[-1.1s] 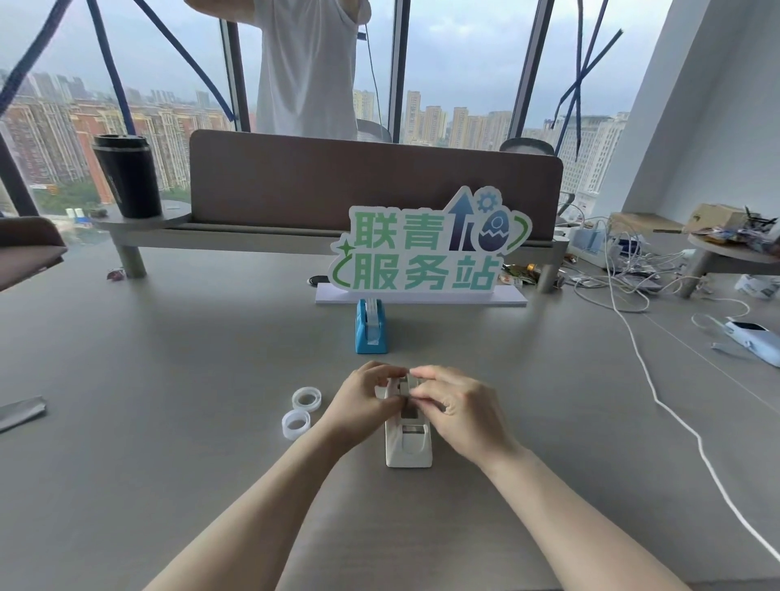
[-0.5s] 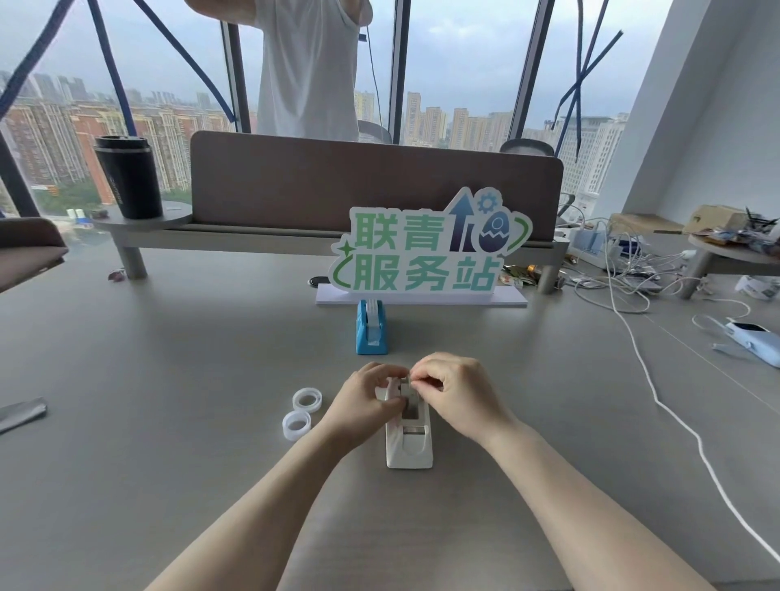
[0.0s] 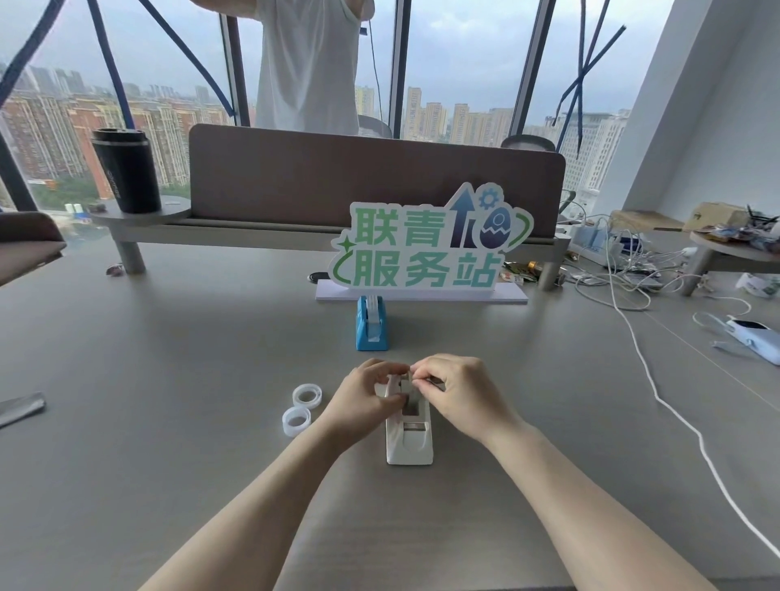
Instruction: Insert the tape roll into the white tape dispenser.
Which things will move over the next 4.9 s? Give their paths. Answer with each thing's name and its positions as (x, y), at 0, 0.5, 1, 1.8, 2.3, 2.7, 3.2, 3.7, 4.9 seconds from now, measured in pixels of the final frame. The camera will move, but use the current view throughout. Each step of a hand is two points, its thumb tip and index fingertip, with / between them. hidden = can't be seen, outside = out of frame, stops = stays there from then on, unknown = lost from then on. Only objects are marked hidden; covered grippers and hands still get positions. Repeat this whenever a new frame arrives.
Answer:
white tape dispenser: (408, 429) (408, 429) (408, 429) (408, 429) (408, 429) (408, 429) (408, 429) (408, 429) (427, 347)
clear tape roll: (409, 388) (409, 386) (410, 386) (410, 386) (412, 387) (415, 391) (415, 392) (414, 391) (430, 325)
left hand: (406, 394)/(411, 366) (413, 397)/(415, 362) (414, 397)/(417, 366) (404, 398)/(414, 363) (403, 397)/(413, 360) (401, 401)/(407, 369) (389, 417)/(406, 382) (390, 432)/(398, 397) (419, 364)/(417, 341)
right hand: (416, 382)/(412, 381) (417, 397)/(411, 389) (417, 400)/(415, 392) (423, 390)/(425, 395) (427, 398)/(429, 406) (429, 429)/(433, 435) (424, 457)/(425, 458) (452, 444)/(446, 437) (441, 363)/(436, 343)

